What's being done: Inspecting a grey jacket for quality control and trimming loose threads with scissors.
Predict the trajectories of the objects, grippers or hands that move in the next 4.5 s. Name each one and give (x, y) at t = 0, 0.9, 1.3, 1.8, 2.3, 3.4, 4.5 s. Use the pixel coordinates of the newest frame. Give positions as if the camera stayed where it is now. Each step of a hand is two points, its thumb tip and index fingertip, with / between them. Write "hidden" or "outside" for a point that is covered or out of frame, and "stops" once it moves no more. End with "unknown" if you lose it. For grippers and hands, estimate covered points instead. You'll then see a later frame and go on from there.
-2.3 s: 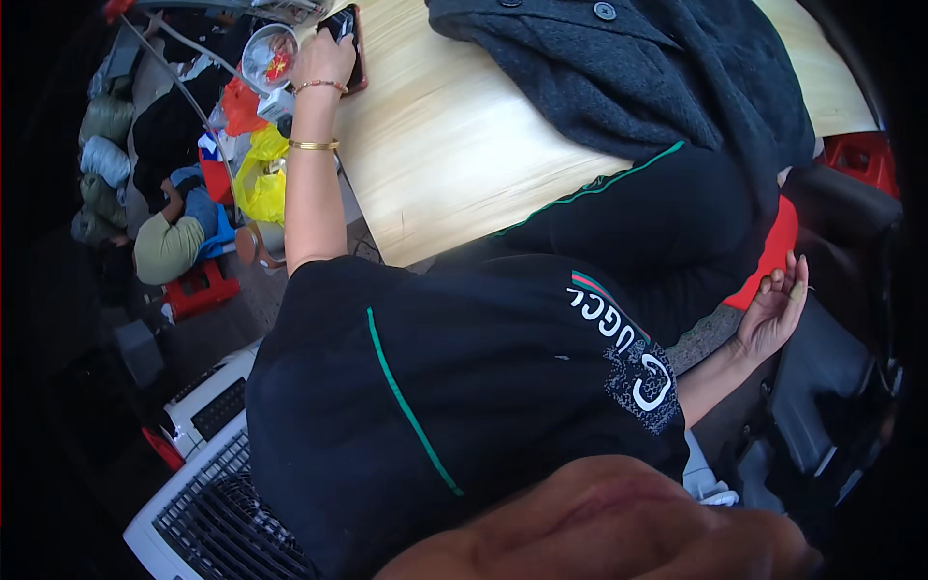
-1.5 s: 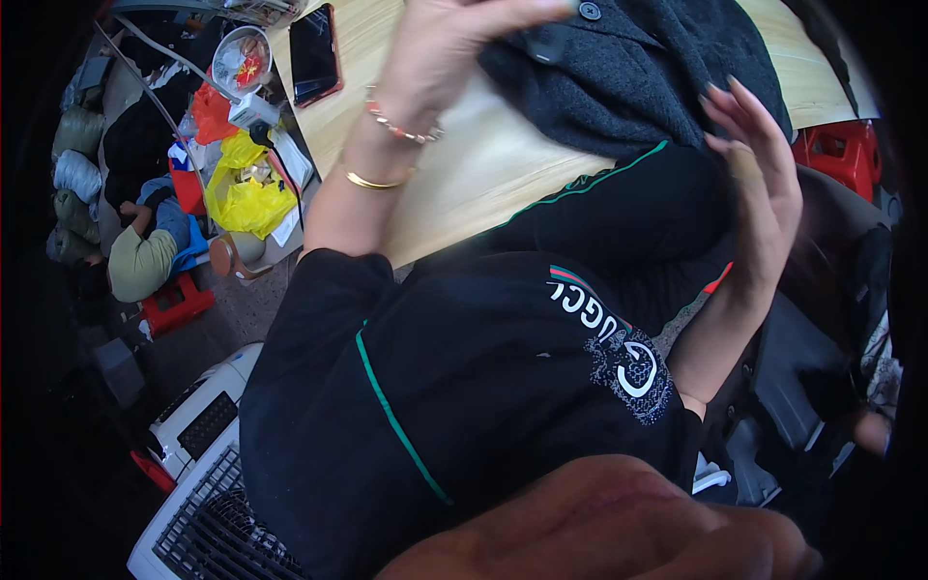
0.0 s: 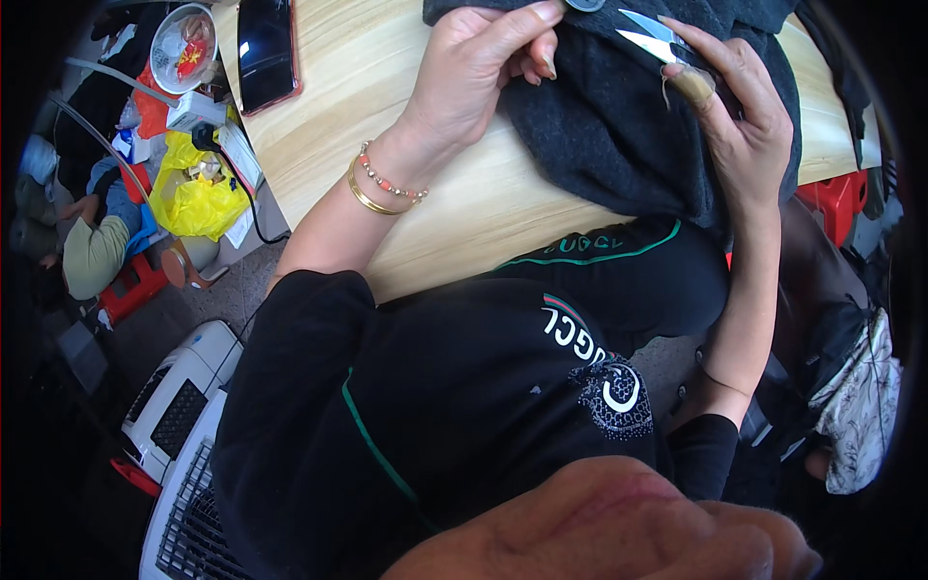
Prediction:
grey buttoned jacket: (631, 116) (632, 110) (641, 120) (643, 113) (670, 124) (680, 154) (667, 147)
black thread snips: (670, 46) (646, 30) (657, 31) (728, 115) (771, 109) (762, 158) (755, 183)
left hand: (541, 3)/(548, 53) (549, 16)/(569, 61) (533, 19)/(541, 61) (565, 29)/(583, 45) (624, 39)/(626, 58) (701, 105)/(694, 115) (705, 109)/(720, 127)
right hand: (671, 78)/(673, 25) (648, 59)/(652, 10) (660, 53)/(662, 13) (718, 118)/(728, 103) (758, 108)/(749, 89) (759, 184)/(767, 155) (739, 194)/(765, 170)

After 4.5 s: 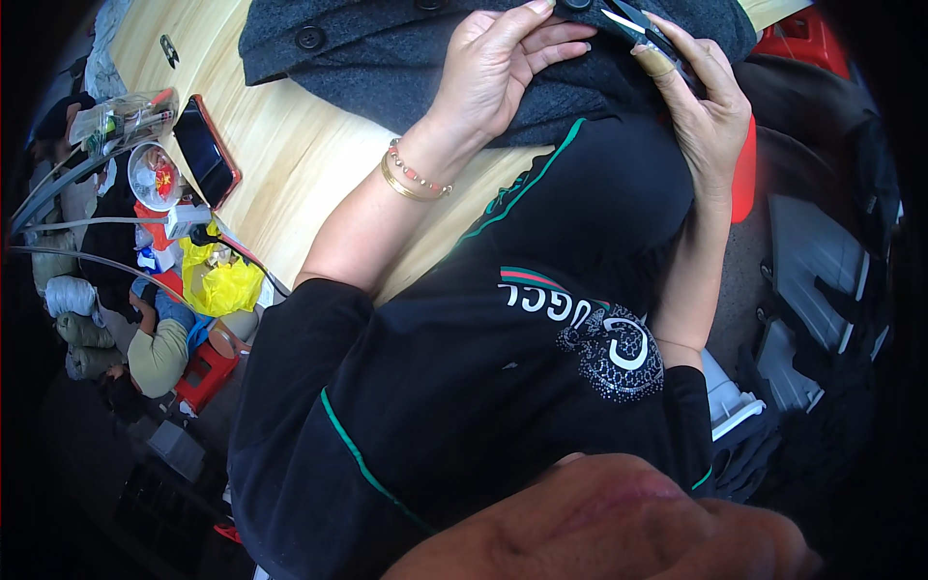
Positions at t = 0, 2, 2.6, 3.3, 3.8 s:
grey buttoned jacket: (508, 61) (504, 54) (511, 61) (517, 54) (475, 40)
black thread snips: (650, 36) (696, 44) (673, 77) (663, 80) (667, 49)
left hand: outside/(569, 5) outside outside outside (577, 36)/(589, 11)
right hand: (642, 59)/(651, 16) (739, 101)/(743, 58) (661, 93)/(674, 57) (648, 94)/(657, 62) (659, 68)/(667, 31)

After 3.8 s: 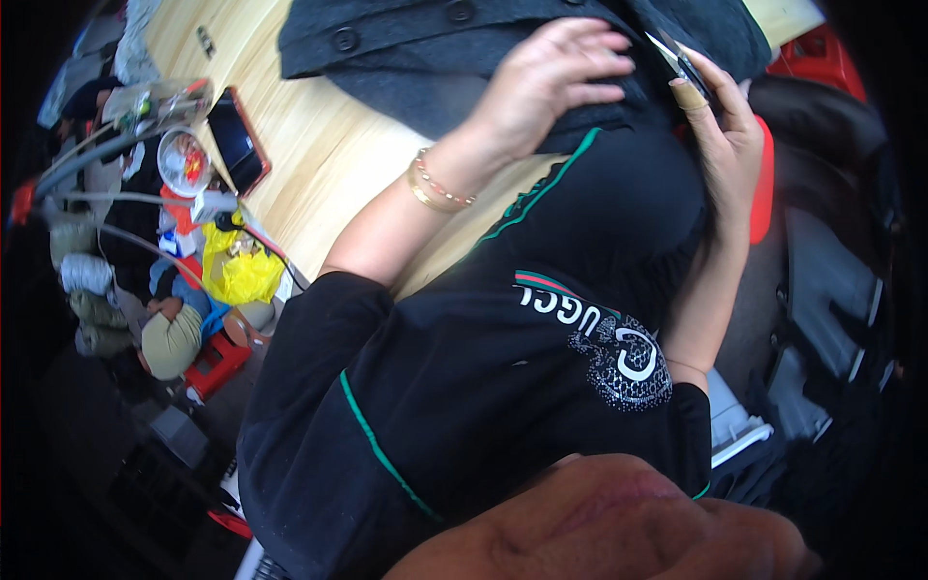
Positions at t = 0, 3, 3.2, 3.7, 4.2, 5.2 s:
grey buttoned jacket: (500, 51) (740, 202) (725, 190) (717, 176) (739, 201) (719, 241)
black thread snips: (682, 64) hidden hidden hidden (834, 375) (783, 305)
right hand: (673, 82)/(681, 46) (819, 367)/(823, 352) (812, 358)/(818, 339) (798, 342)/(805, 326) (836, 364)/(850, 358) (780, 274)/(796, 272)

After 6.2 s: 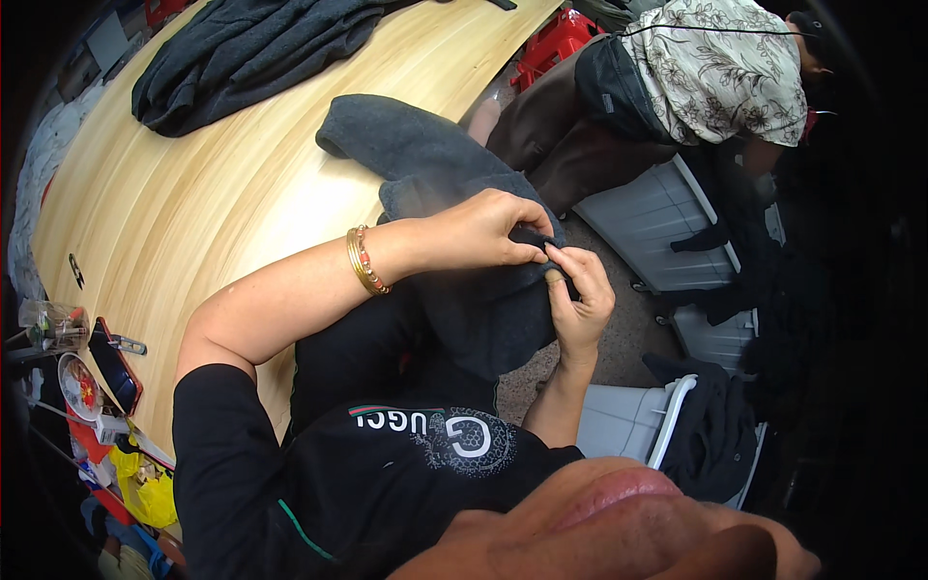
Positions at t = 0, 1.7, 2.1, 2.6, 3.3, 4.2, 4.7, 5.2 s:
grey buttoned jacket: (464, 275) (467, 280) (497, 269) (502, 290) (488, 287) (489, 290) (492, 294) (504, 274)
left hand: (541, 255)/(545, 231) (481, 199)/(474, 202) (659, 169)/(645, 162) (582, 235)/(571, 212) (572, 282)/(565, 246) (552, 272)/(563, 248) (555, 262)/(550, 247) (508, 239)/(508, 223)
right hand: (550, 269)/(554, 252) (537, 312)/(537, 290) (577, 304)/(577, 281) (586, 285)/(585, 268) (580, 265)/(580, 246) (565, 266)/(570, 245) (566, 259)/(570, 246) (618, 281)/(613, 276)

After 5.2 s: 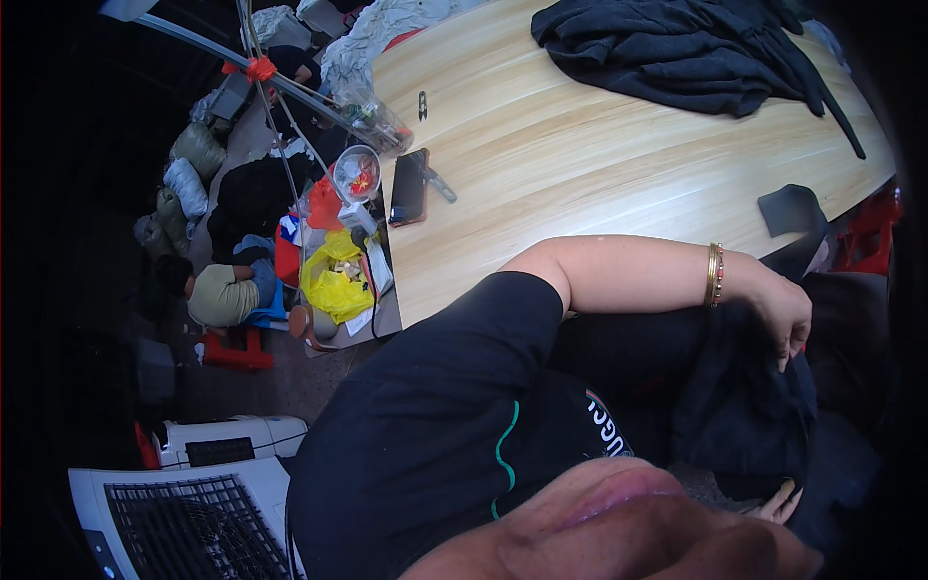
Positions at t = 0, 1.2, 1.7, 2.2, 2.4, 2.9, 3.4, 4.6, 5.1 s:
grey buttoned jacket: (747, 399) (732, 400) (731, 401) (728, 403) (727, 404) (727, 406) (724, 408) (727, 426) (730, 421)
left hand: (777, 370)/(784, 358) (791, 436)/(798, 415) (794, 426)/(800, 407) (793, 432)/(801, 408) (794, 431)/(803, 406) (782, 443)/(792, 420) (773, 435)/(792, 417) (782, 436)/(796, 424) (792, 414)/(801, 413)
right hand: (796, 485)/(796, 479) (773, 432)/(784, 419) (784, 440)/(798, 432) (783, 440)/(797, 432) (786, 442)/(799, 433) (787, 443)/(799, 437) (786, 442)/(815, 425) (782, 448)/(798, 434) (776, 434)/(793, 431)

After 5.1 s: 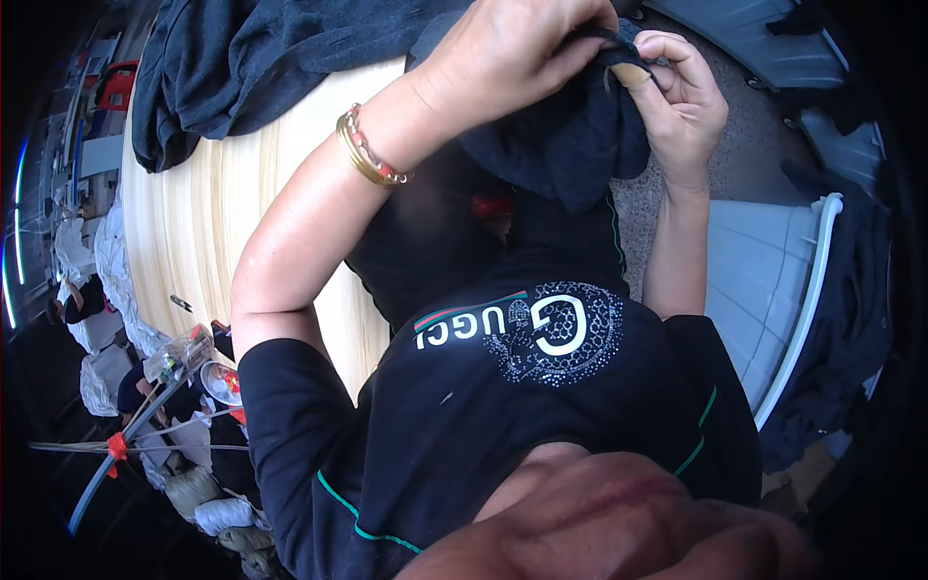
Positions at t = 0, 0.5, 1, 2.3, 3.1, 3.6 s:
grey buttoned jacket: (566, 133) (555, 114) (556, 85) (581, 119) (569, 120) (550, 133)
left hand: (600, 39)/(604, 26) (562, 28)/(557, 3) (487, 35)/(487, 41) (661, 69)/(641, 30) (624, 61)/(623, 34) (622, 92)/(632, 61)
right hand: (628, 70)/(637, 44) (633, 111)/(633, 97) (706, 115)/(717, 91) (663, 70)/(670, 55) (645, 71)/(647, 43) (649, 98)/(658, 67)

